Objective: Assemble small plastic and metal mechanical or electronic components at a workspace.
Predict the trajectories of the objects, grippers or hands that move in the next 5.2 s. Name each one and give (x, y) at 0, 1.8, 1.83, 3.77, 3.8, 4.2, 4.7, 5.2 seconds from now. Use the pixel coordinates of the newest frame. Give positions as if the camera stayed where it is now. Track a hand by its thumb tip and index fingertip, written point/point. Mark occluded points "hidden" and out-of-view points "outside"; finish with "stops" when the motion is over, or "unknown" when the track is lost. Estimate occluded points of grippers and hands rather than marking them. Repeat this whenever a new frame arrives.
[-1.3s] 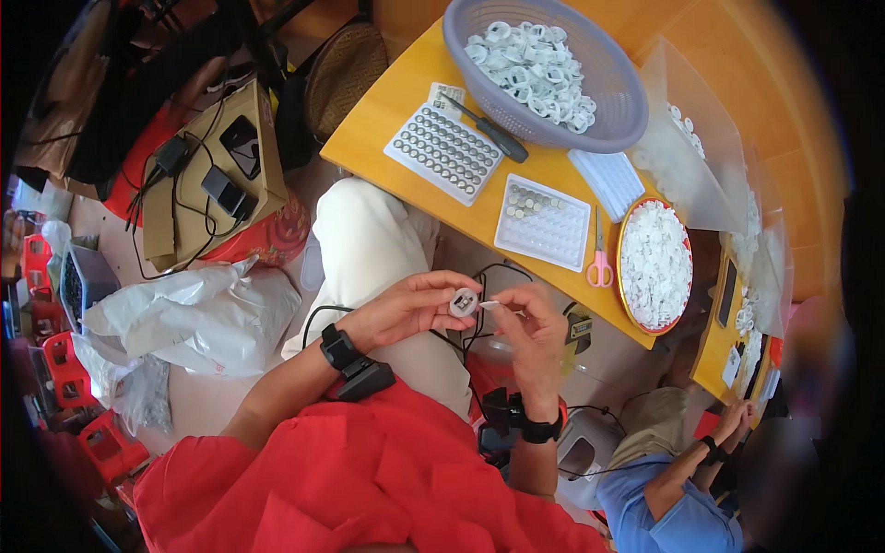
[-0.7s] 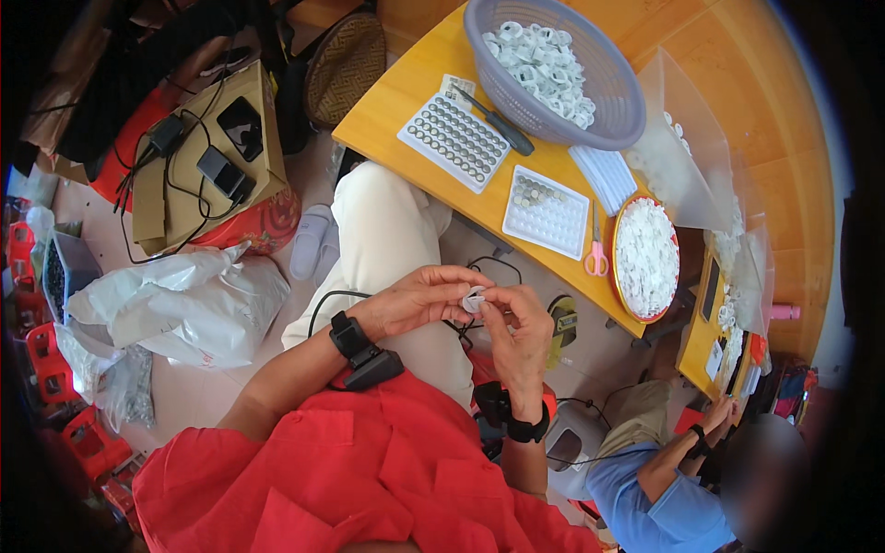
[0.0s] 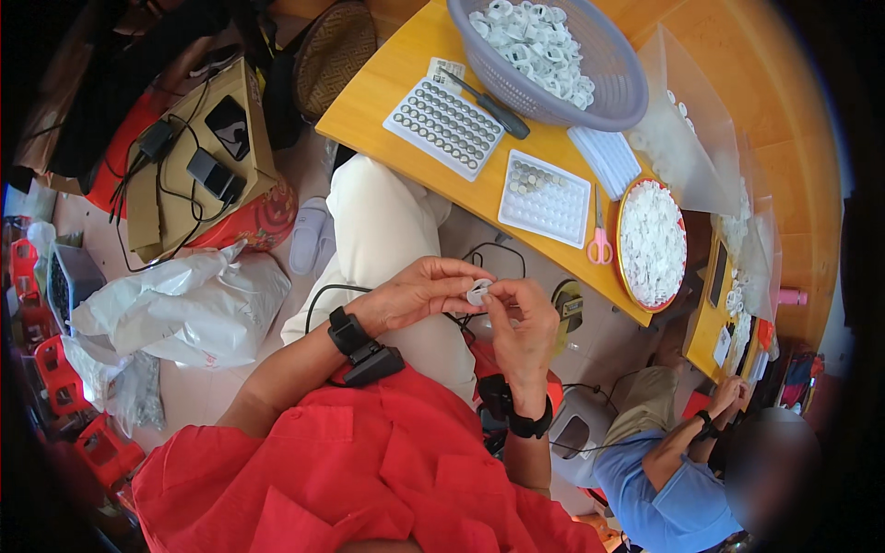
round white plastic housing: (480, 292) (468, 286) (468, 286) (467, 290) (467, 290) (472, 283) (466, 281) (538, 278)
small white plastic cover: (480, 290) hidden hidden hidden hidden (472, 282) (466, 280) (538, 277)
left hand: (468, 281)/(489, 276) (470, 285)/(479, 278) (469, 284)/(478, 278) (466, 285)/(468, 283) (466, 284)/(469, 283) (464, 278)/(475, 268) (464, 291)/(474, 275) (457, 284)/(467, 262)
right hand: (492, 297)/(496, 291) (477, 291)/(480, 286) (475, 291)/(479, 286) (468, 290)/(474, 286) (468, 290)/(474, 286) (482, 284)/(482, 279) (470, 286)/(476, 278) (554, 279)/(557, 268)

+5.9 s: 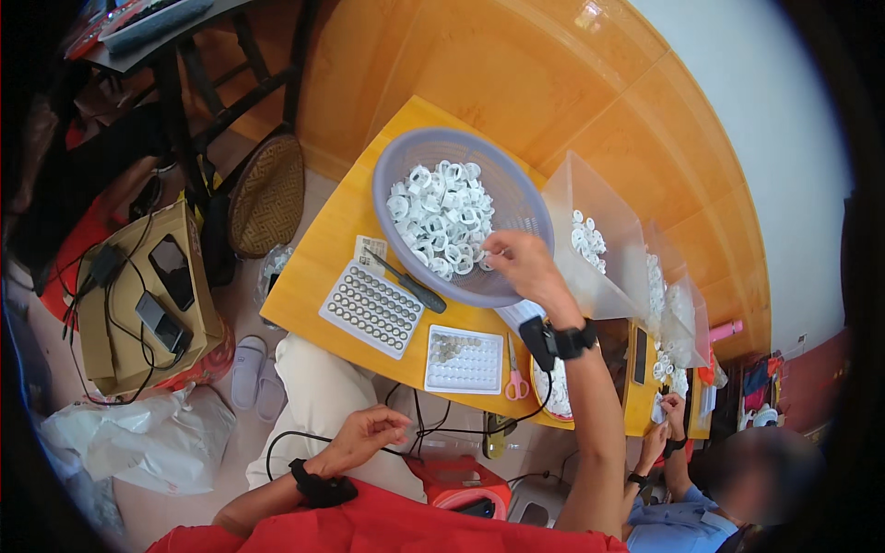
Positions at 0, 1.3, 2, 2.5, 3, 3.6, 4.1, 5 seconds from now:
right hand: (493, 255)/(491, 243) (425, 430)/(417, 421) (453, 346)/(456, 345) (450, 353)/(451, 349) (423, 435)/(424, 431) (417, 438)/(421, 436) (412, 439)/(416, 433) (419, 437)/(420, 431)

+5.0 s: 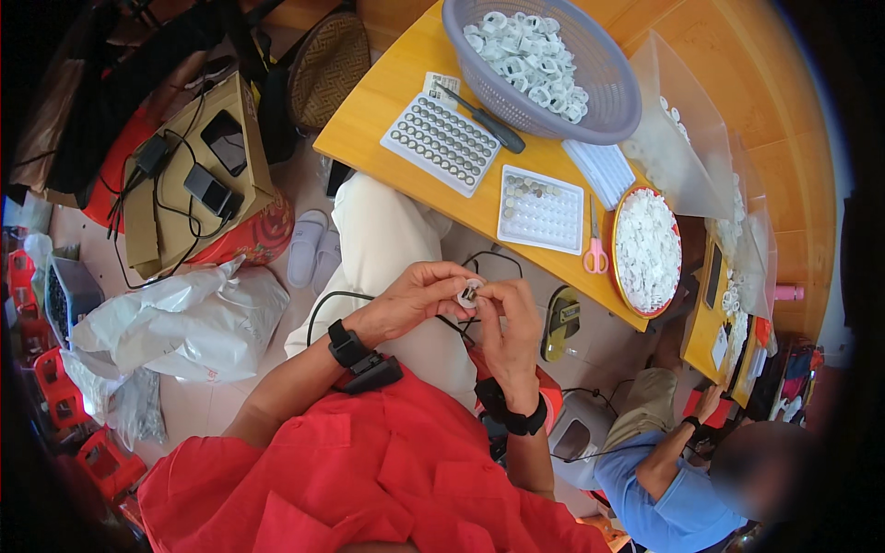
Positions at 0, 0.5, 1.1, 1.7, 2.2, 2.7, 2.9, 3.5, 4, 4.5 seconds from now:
round white plastic housing: (469, 293) (472, 295) (472, 305) (475, 297) (529, 209) (483, 251) (459, 281) (454, 289) (458, 297) (456, 303)
silver button battery: hidden hidden hidden hidden hidden (542, 228) (542, 227) (476, 289) (462, 296) (461, 295)
left hand: (461, 279)/(480, 281) (467, 286)/(484, 283) (476, 295)/(484, 293) (471, 280)/(482, 287) (543, 219)/(535, 201) (475, 233)/(493, 234) (447, 264)/(470, 266) (440, 273)/(463, 275) (450, 286)/(467, 282) (455, 289)/(467, 287)
right hand: (482, 300)/(485, 291) (480, 302)/(484, 293) (481, 309)/(482, 299) (501, 298)/(500, 292) (506, 305)/(499, 300) (558, 251)/(561, 245) (550, 232)/(553, 224) (487, 294)/(491, 286) (469, 305)/(471, 297) (469, 306)/(467, 295)

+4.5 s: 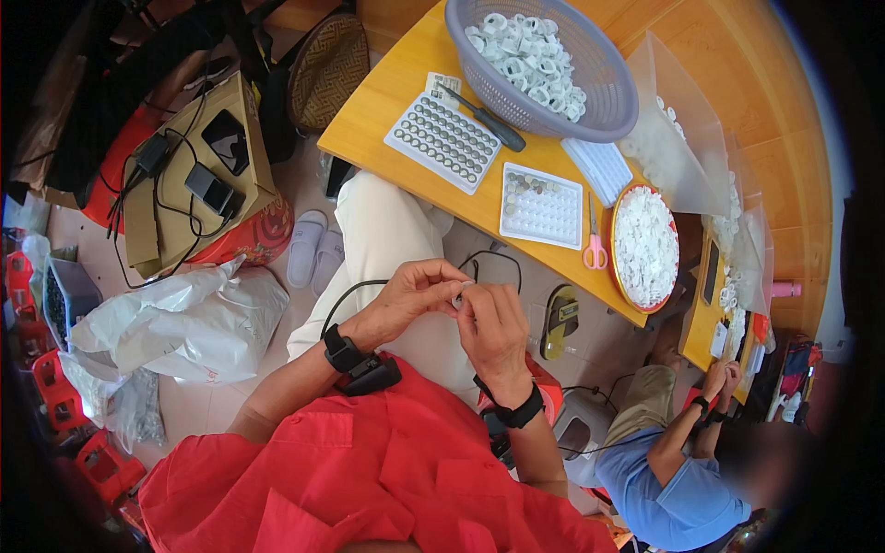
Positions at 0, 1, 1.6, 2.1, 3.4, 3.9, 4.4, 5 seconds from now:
silver button battery: hidden hidden hidden (535, 189) (471, 285) (465, 288) (464, 290) (468, 296)
left hand: (459, 285)/(470, 283) (451, 272)/(469, 277) (447, 269)/(465, 275) (447, 269)/(465, 275) (452, 276)/(468, 274) (453, 278)/(468, 274) (458, 282)/(472, 278) (464, 289)/(476, 287)
right hand: (472, 301)/(471, 291) (483, 321)/(486, 299) (483, 307)/(483, 279) (544, 194)/(543, 189) (480, 293)/(485, 284) (476, 293)/(478, 286) stops

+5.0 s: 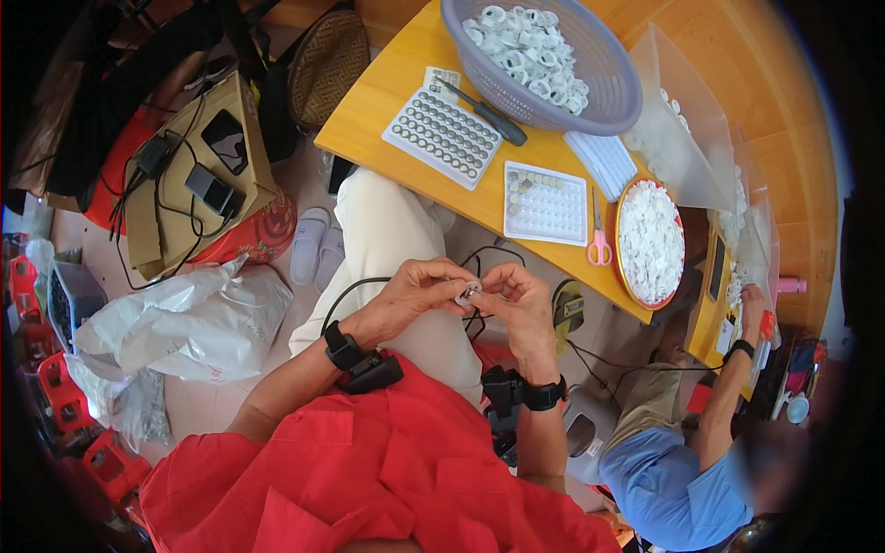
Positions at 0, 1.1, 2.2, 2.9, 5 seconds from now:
round white plastic housing: (467, 294) (467, 289) (465, 300) (460, 298) (393, 361)
silver button battery: hidden (467, 288) hidden hidden (393, 361)
silver button battery: (469, 293) (470, 286) hidden hidden (400, 363)
left hand: (464, 286)/(477, 284) (461, 282)/(474, 284) (458, 291)/(473, 292) (451, 287)/(467, 288) (365, 345)/(406, 337)
right hand: (473, 294)/(484, 281) (473, 291)/(483, 284) (548, 109)/(532, 84) (680, 175)/(677, 173) (549, 310)/(557, 280)

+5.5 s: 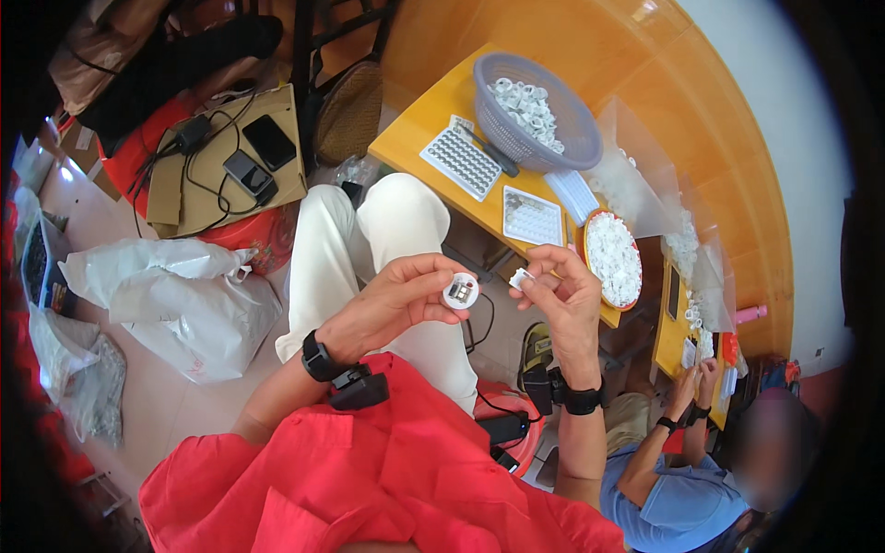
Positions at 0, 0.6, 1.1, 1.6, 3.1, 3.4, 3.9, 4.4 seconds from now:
round white plastic housing: (460, 290) (458, 286) (469, 288) (486, 308) (486, 320) (477, 316) (487, 293) (483, 289)
small white plastic cover: (521, 279) (460, 284) (471, 286) (487, 306) hidden hidden (487, 292) (483, 288)
left hand: (446, 270)/(467, 276) (451, 267)/(468, 273) (466, 270)/(480, 281) (489, 291)/(498, 304) (485, 317)/(494, 314) (478, 308)/(483, 309) (482, 286)/(491, 283) (470, 291)/(485, 281)
right hand: (526, 281)/(524, 259) (473, 289)/(467, 271) (486, 286)/(482, 273) (500, 307)/(505, 298) (490, 321)/(493, 320) (477, 314)/(480, 314) (494, 298)/(496, 294) (486, 294)/(494, 276)

